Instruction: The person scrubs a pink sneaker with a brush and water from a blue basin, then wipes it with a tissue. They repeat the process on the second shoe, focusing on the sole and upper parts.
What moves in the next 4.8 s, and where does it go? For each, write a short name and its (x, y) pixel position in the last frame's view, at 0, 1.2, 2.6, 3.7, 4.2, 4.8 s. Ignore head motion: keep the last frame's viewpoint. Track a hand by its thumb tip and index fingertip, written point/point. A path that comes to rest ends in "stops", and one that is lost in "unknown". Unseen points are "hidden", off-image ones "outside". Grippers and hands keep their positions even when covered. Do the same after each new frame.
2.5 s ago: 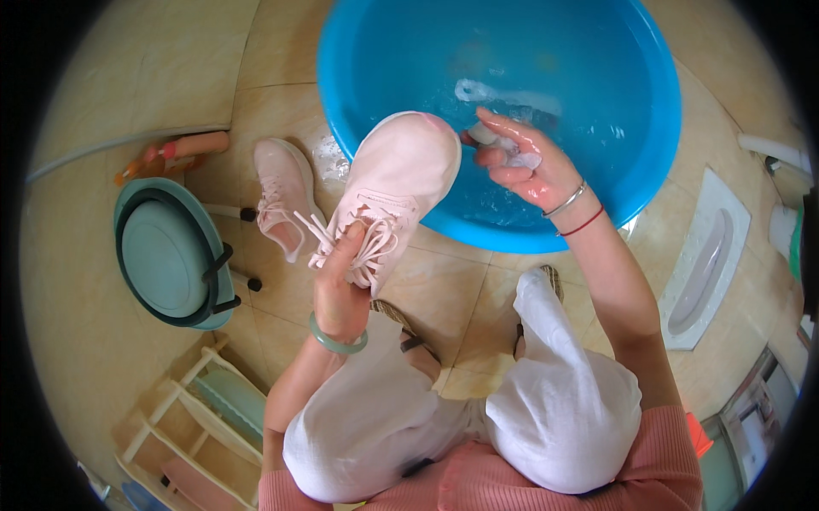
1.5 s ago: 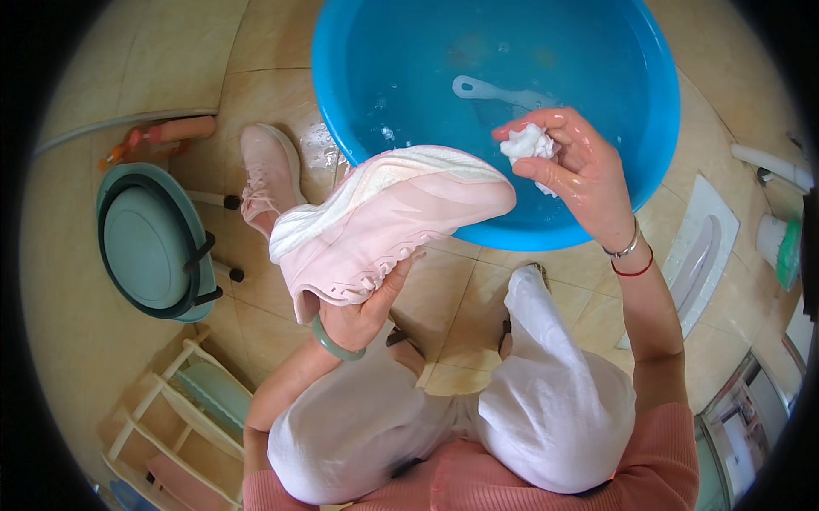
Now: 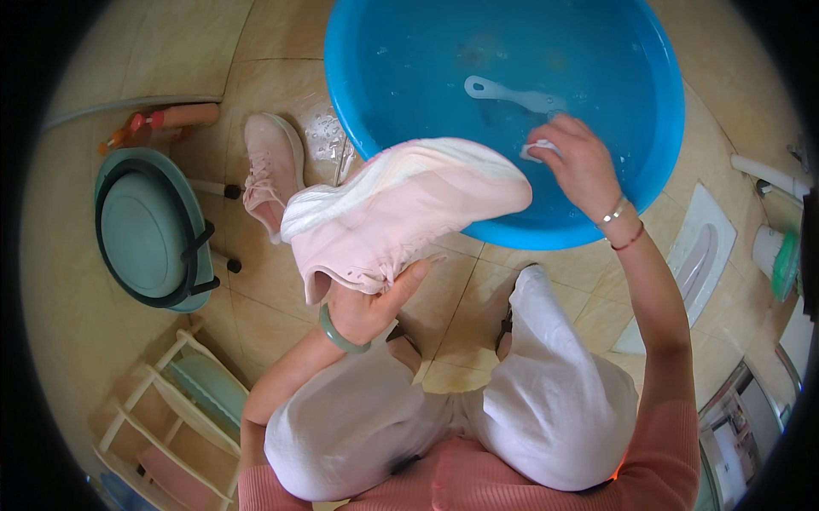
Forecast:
pink sneaker: (394, 215) (400, 225) (397, 236) (401, 231) (392, 199) (396, 206)
crumpled white tissue: (537, 149) (526, 128) (508, 187) (538, 186) (503, 132) (506, 131)
left hand: (413, 265)/(419, 237) (421, 263)/(420, 243) (445, 280)/(450, 254) (427, 274)/(433, 243) (348, 218)/(354, 201) (409, 252)/(401, 228)
right hand: (538, 145)/(536, 143) (529, 104)/(509, 108) (516, 195)/(499, 181) (547, 189)/(536, 185) (509, 120)/(502, 118) (509, 104)/(490, 126)

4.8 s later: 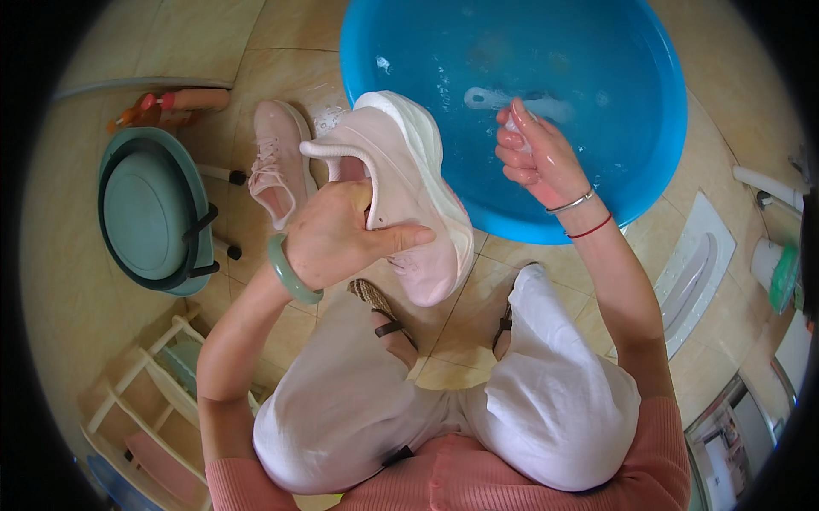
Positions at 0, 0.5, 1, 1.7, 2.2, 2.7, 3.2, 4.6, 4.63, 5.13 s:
pink sneaker: (407, 192) (403, 191) (408, 188) (407, 189) (406, 189) (393, 195) (395, 214) (355, 175) (368, 195) (387, 189)
crumpled white tissue: (516, 128) (494, 158) (441, 124) (456, 171) (450, 164) (428, 118) (482, 208) (434, 123) (452, 136) (440, 115)
left hand: (417, 236)/(410, 214) (414, 224)/(413, 186) (419, 213)/(422, 170) (427, 208)/(431, 172) (428, 212)/(432, 170) (423, 248)/(426, 205) (408, 217)/(426, 201) (387, 217)/(398, 191) (371, 214)/(385, 187) (345, 204)/(355, 161)
right hand: (520, 102)/(501, 122) (493, 174)/(496, 139) (437, 141)/(442, 120) (450, 175)/(467, 166) (441, 165)/(460, 159) (428, 115)/(432, 115) (474, 209)/(478, 186) (432, 131)/(440, 126) (446, 139)/(453, 131) (435, 112)/(427, 101)

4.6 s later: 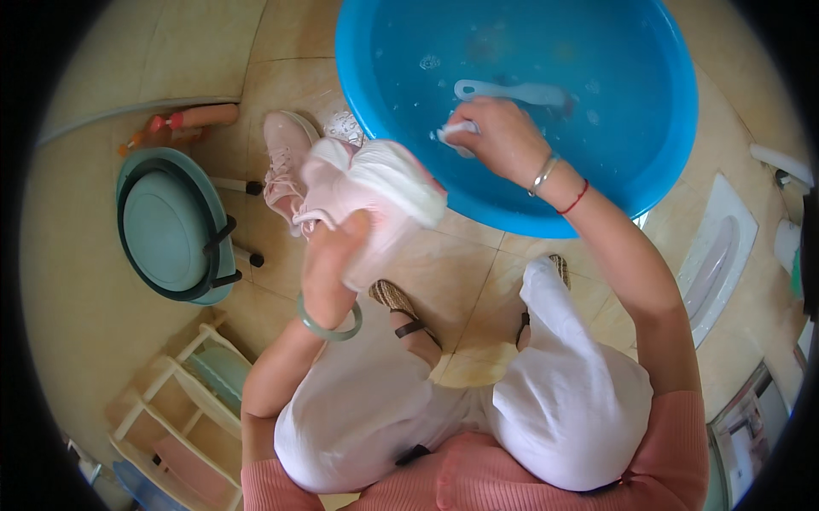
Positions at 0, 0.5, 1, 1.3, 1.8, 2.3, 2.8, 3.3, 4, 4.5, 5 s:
pink sneaker: (371, 202) (389, 194) (412, 164) (415, 157) (408, 173) (419, 176) (414, 183) (410, 185) (411, 185) (417, 183) (418, 184)
crumpled white tissue: (457, 134) (433, 116) (497, 155) (488, 147) (461, 111) (470, 121) (440, 88) (460, 129) (459, 148) (461, 132) (464, 144)
left hand: (374, 220)/(389, 192) (349, 213)/(355, 169) (359, 141)/(408, 131) (379, 131)/(416, 123) (439, 158)/(454, 166) (391, 165)/(419, 177) (351, 111)/(405, 109) (343, 108)/(388, 108) (383, 91)/(404, 95) (398, 97)/(401, 100) (395, 87)/(395, 97)
right hand: (450, 137)/(457, 128) (427, 114)/(419, 103) (488, 149)/(491, 142) (472, 156)/(485, 131) (460, 110)/(448, 105) (464, 124)/(460, 115) (433, 75)/(421, 70) (454, 134)/(450, 119) (444, 152)/(449, 142) (445, 134)/(451, 121) (446, 132)/(452, 124)

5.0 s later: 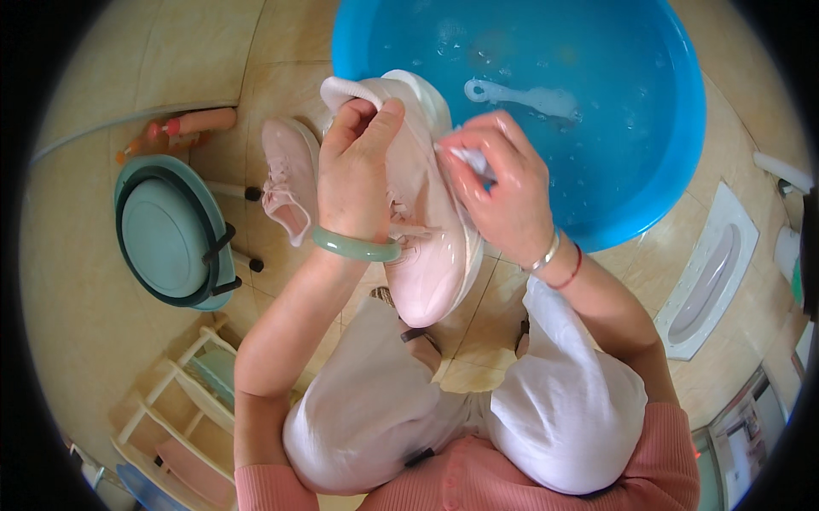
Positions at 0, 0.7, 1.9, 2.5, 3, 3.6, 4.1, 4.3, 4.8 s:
pink sneaker: (420, 202) (412, 201) (415, 204) (426, 208) (417, 202) (396, 206) (372, 203) (361, 205) (359, 207)
crumpled white tissue: (468, 160) (496, 133) (458, 156) (434, 125) (425, 88) (525, 113) (522, 124) (527, 126) (452, 216)
left hand: (396, 98)/(396, 108) (368, 111)/(380, 109) (378, 127)/(393, 119) (388, 140)/(395, 129) (390, 162)/(398, 146) (319, 152)/(360, 134) (255, 151)/(341, 130) (239, 165)/(314, 130) (244, 177)/(307, 141)
right hand: (450, 147)/(455, 139) (487, 108)/(477, 110) (459, 171)/(471, 135) (432, 137)/(449, 127) (428, 92)/(443, 88) (512, 73)/(504, 87) (522, 69)/(524, 110) (525, 77)/(517, 108) (448, 218)/(446, 192)

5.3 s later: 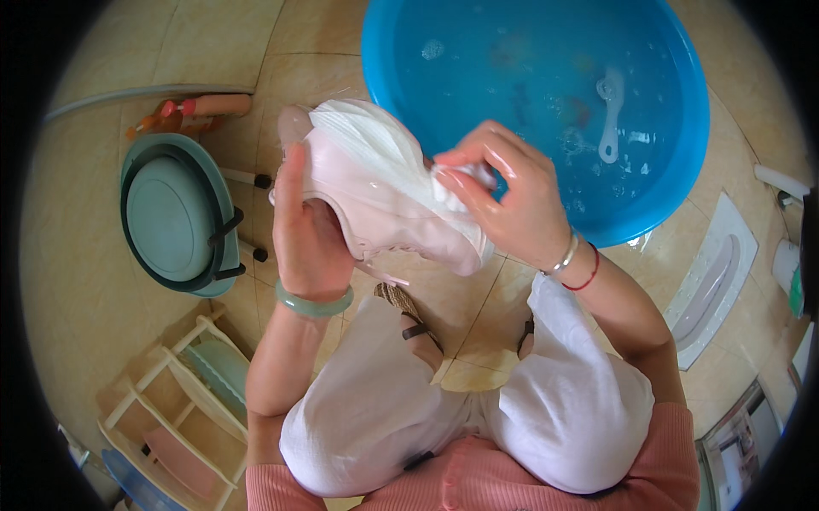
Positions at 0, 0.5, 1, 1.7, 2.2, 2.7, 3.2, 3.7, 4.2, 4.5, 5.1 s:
pink sneaker: (381, 192) (367, 186) (352, 178) (383, 176) (389, 175) (383, 173) (377, 181) (403, 173) (395, 170) (402, 171) (408, 175)
crumpled white tissue: (458, 185) (447, 204) (521, 138) (537, 134) (487, 182) (464, 185) (478, 108) (510, 149) (521, 140) (504, 143) (456, 123)
left hand: (288, 149)/(342, 127) (266, 154)/(320, 129) (388, 241)/(376, 184) (439, 279)/(428, 235) (446, 266)/(444, 240) (438, 267)/(435, 248) (415, 273)/(416, 235) (437, 287)/(436, 271) (447, 283)/(444, 263) (438, 288)/(439, 278) (440, 299)/(440, 294)
right hand: (448, 174)/(458, 168) (443, 196)/(446, 193) (521, 125)/(529, 118) (538, 96)/(521, 119) (487, 198)/(484, 168) (463, 189)/(468, 176) (475, 109)/(481, 103) (522, 129)/(505, 131) (525, 116)/(508, 122) (524, 141)/(505, 121) (451, 131)/(461, 107)

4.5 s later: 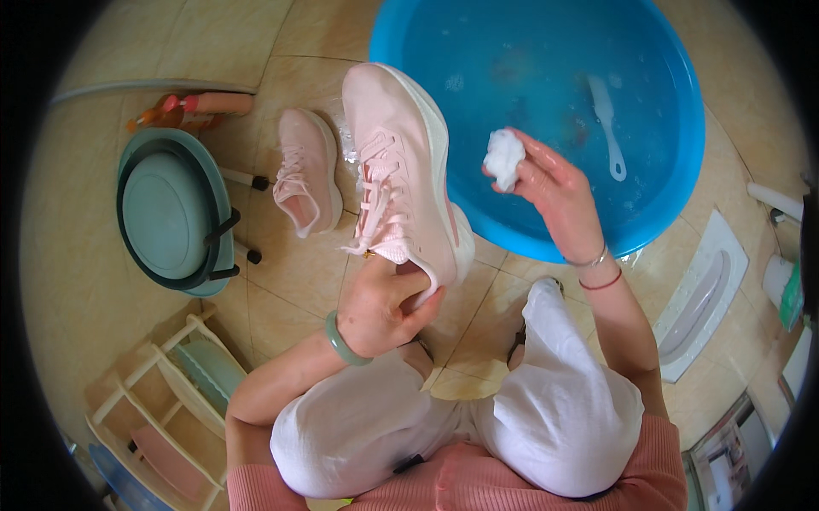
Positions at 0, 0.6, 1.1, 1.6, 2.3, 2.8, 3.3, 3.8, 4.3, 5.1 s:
pink sneaker: (403, 181) (408, 185) (412, 186) (443, 191) (454, 196) (458, 195) (435, 206) (447, 209) (443, 209) (378, 210)
crumpled white tissue: (504, 158) (459, 137) (403, 68) (499, 92) (477, 106) (557, 122) (560, 113) (564, 100) (486, 132) (549, 130)
left hand: (434, 298)/(436, 287) (435, 308)/(435, 304) (417, 300)/(424, 292) (406, 292)/(435, 259) (402, 293)/(434, 263) (405, 296)/(426, 274) (387, 317)/(416, 288) (400, 321)/(430, 286) (408, 322)/(431, 288) (377, 326)/(377, 318)
right hand: (524, 157)/(506, 136) (453, 144)/(464, 121) (398, 57)/(388, 63) (518, 82)/(489, 73) (463, 118)/(469, 114) (549, 92)/(537, 94) (571, 80)/(571, 115) (559, 116)/(558, 89) (510, 126)/(494, 122) (553, 141)/(545, 124)

